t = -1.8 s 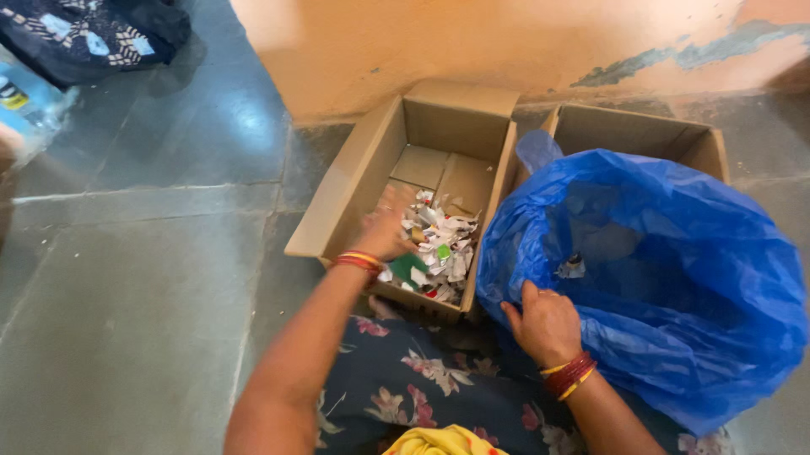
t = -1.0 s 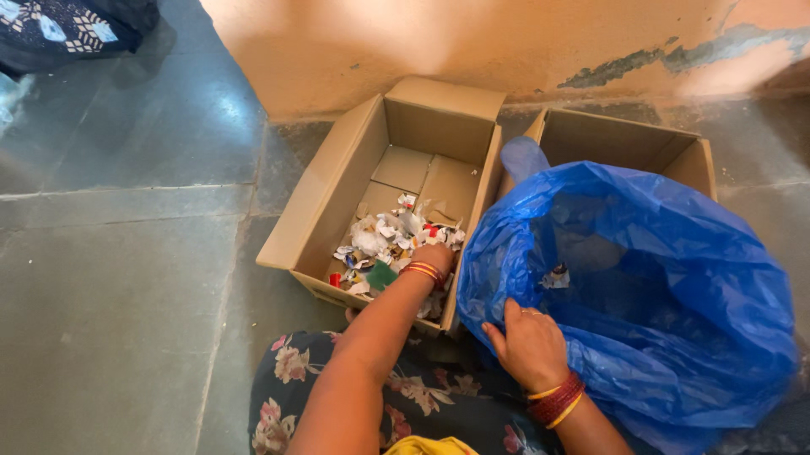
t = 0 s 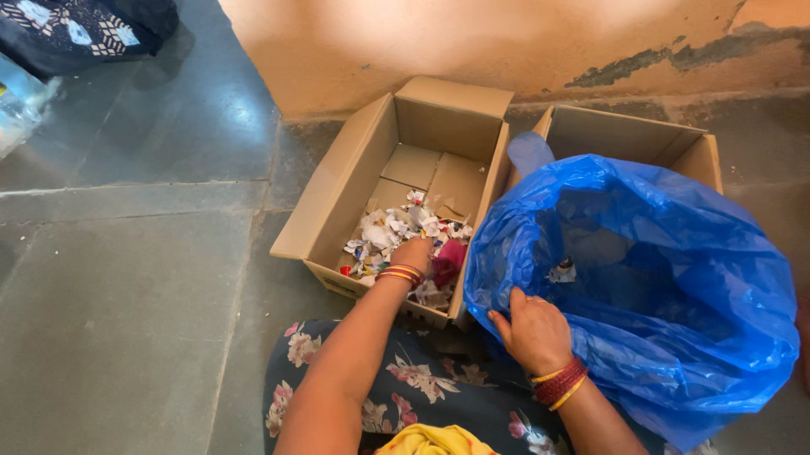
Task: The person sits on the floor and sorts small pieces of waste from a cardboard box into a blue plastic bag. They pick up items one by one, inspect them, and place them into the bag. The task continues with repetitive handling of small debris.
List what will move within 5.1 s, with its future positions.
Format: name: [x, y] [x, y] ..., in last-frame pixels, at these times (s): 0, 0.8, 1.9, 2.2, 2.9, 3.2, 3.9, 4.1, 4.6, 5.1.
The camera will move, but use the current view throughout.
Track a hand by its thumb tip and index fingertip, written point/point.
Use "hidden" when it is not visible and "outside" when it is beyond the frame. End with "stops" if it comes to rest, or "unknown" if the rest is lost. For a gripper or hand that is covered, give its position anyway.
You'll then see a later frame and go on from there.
long white plastic scrap: hidden hidden [451, 254] [448, 261] [504, 265] [572, 249] hidden hidden hidden hidden
translucent textured plastic scrap: hidden [433, 278] [424, 292] [423, 291] [429, 290] [431, 289] [432, 280] [434, 280] [435, 279] [429, 286]
left hand: [426, 256]/[428, 252] [413, 240]/[418, 225] [413, 235]/[423, 224] [411, 232]/[423, 222] [417, 236]/[428, 228] [416, 236]/[426, 228] [415, 232]/[423, 225] [417, 232]/[424, 225] [421, 235]/[427, 226] [430, 239]/[439, 236]
right hand: [490, 314]/[515, 309] [490, 311]/[515, 307] [457, 280]/[450, 266] [467, 275]/[461, 264] [519, 269]/[519, 262] [569, 253]/[585, 235] [480, 312]/[444, 263] [456, 340]/[442, 269] [521, 290]/[575, 259] [432, 311]/[430, 301]

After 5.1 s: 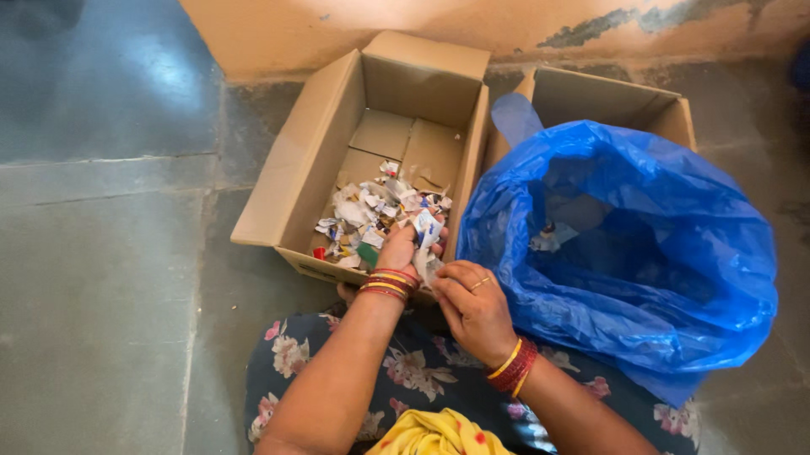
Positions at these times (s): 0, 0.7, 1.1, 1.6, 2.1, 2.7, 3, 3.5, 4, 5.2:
handful of paper and plastic scraps: [425, 235] [415, 232] [422, 233] [443, 238] [430, 235] [429, 234] [427, 229] [435, 227] [434, 228] [451, 250]
translucent textured plastic scrap: [429, 267] [551, 211] hidden hidden hidden hidden hidden hidden hidden hidden
blue and silver wrapper: hidden [417, 229] [422, 227] [459, 244] [465, 243] [532, 242] [568, 241] stops
left hand: [422, 214]/[431, 212] [412, 217]/[423, 209] [419, 222]/[423, 211] [464, 240]/[455, 225] [448, 231]/[444, 217] [443, 228]/[437, 213] [440, 227]/[435, 213] [447, 224]/[444, 212] [449, 225]/[445, 211] [474, 258]/[473, 244]
right hand: [441, 295]/[439, 285] [574, 232]/[578, 228] [501, 261]/[505, 243] [485, 269]/[478, 249] [497, 261]/[495, 253] [483, 276]/[478, 261] [457, 291]/[452, 287] [534, 241]/[537, 220] [772, 350]/[703, 293] [499, 257]/[493, 254]

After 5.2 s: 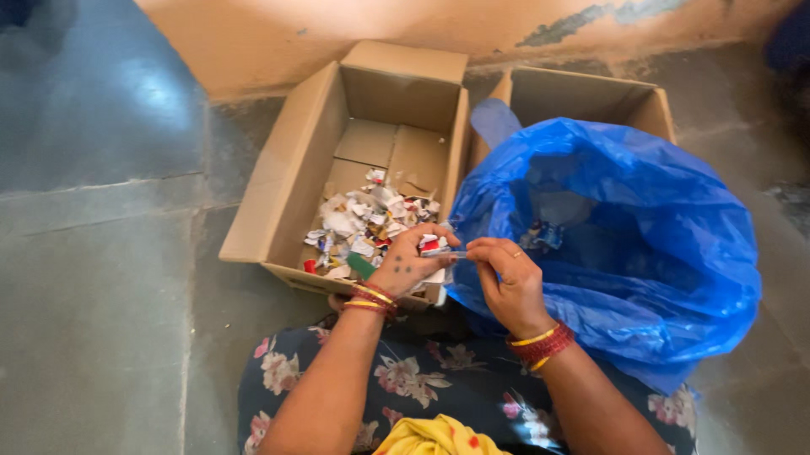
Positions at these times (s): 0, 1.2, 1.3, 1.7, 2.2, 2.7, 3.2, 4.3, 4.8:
clear plastic strip: [451, 254] [543, 279] stops
clear plastic strip with a pale end: hidden [460, 241] [461, 244] [497, 219] hidden hidden hidden hidden hidden
red and white wrapper: hidden hidden hidden hidden [441, 251] [440, 241] [434, 234] [466, 233] [466, 241]
left hand: [456, 261]/[454, 246] [451, 275]/[449, 262] [452, 274]/[450, 261] [441, 261]/[441, 250] [452, 276]/[458, 260] [447, 256]/[454, 230] [435, 241]/[439, 229] [441, 253]/[444, 245] [437, 243]/[441, 243]
right hand: [479, 259]/[473, 256] [472, 258]/[467, 242] [479, 255]/[473, 241] [532, 226]/[529, 215] [444, 281]/[435, 262] [453, 273]/[449, 246] [460, 266]/[452, 244] [484, 246]/[481, 236] [487, 247]/[487, 240]

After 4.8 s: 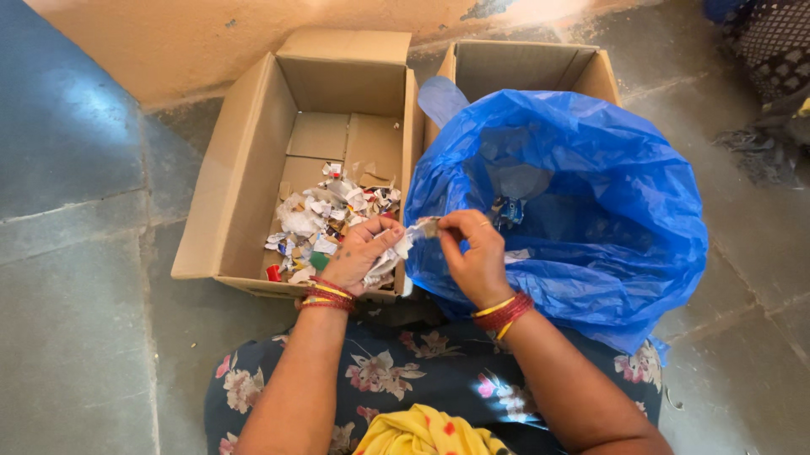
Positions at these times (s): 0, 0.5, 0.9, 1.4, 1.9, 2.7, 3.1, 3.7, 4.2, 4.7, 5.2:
handful of paper and plastic scraps: [390, 257] [388, 250] [370, 231] [364, 225] [363, 229] [371, 232] stops
red and white wrapper: [425, 227] [457, 209] [472, 211] [491, 214] stops
small clear plastic piece: hidden [413, 236] [383, 212] [378, 208] [377, 209] [382, 215] [384, 215] [383, 218] [384, 221] hidden hidden
left hand: [396, 233]/[401, 233] [402, 240]/[403, 235] [372, 220]/[372, 209] [366, 222]/[365, 209] [365, 222]/[367, 211] [372, 226]/[372, 215] stops
right hand: [445, 232]/[444, 225] [471, 215]/[468, 205] [424, 288]/[410, 283] [423, 404]/[423, 393] [426, 330]/[435, 317] [436, 329]/[438, 323] [434, 318]/[430, 304] [432, 316]/[427, 303] [433, 318]/[428, 306] [433, 334]/[437, 328] [457, 283]/[455, 269]

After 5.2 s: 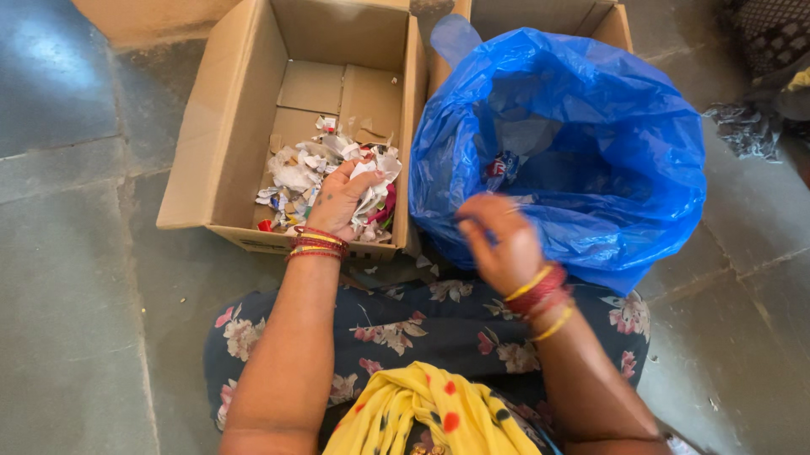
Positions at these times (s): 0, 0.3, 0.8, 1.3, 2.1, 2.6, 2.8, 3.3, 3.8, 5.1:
handful of paper and plastic scraps: [375, 178] [376, 177] [371, 180] [376, 186] [388, 187] [388, 189] [393, 189] [407, 202] [409, 196] [406, 220]
small clear plastic piece: hidden hidden hidden hidden [410, 167] [486, 139] hidden hidden hidden hidden
left hand: [377, 174]/[377, 165] [377, 175]/[376, 164] [373, 173]/[373, 164] [384, 175]/[382, 168] [399, 175]/[398, 169] [399, 171]/[395, 167] [403, 173]/[402, 169] [421, 181]/[427, 179] [420, 184]/[422, 177] [427, 209]/[426, 204]
right hand: [465, 227]/[463, 214] [427, 283]/[424, 275] [412, 281]/[421, 276] [455, 226]/[469, 217] [455, 208]/[458, 185] [489, 157]/[493, 135] [467, 167]/[471, 144] [432, 187]/[437, 176] [447, 181]/[453, 171] [427, 197]/[426, 186]

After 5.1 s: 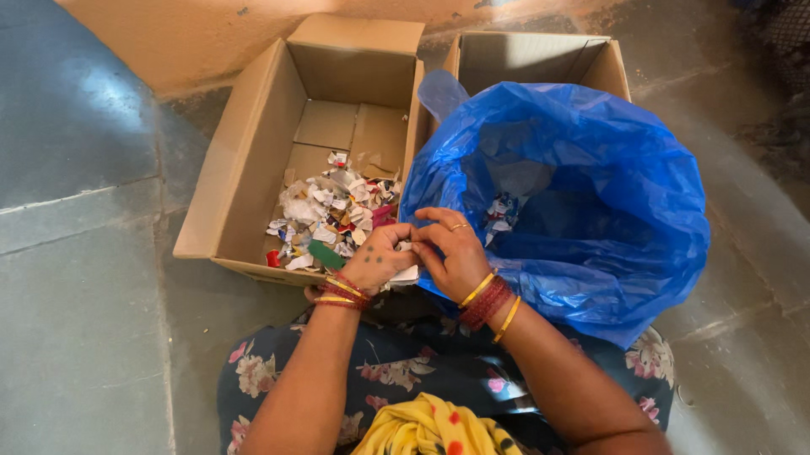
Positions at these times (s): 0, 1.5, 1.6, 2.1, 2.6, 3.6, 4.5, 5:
thin translucent plastic scrap: hidden [448, 205] [480, 197] hidden hidden hidden hidden hidden
left hand: [424, 252]/[424, 247] [405, 224]/[415, 230] [404, 224]/[414, 229] [411, 223]/[421, 232] [394, 207]/[421, 233] [415, 225]/[428, 244] [398, 213]/[426, 234] [414, 229]/[429, 243]
right hand: [420, 244]/[418, 234] [463, 214]/[469, 210] [485, 205]/[492, 194] [427, 243]/[424, 234] [421, 251]/[416, 230] [426, 248]/[424, 233] [471, 206]/[476, 193] [432, 243]/[429, 233]

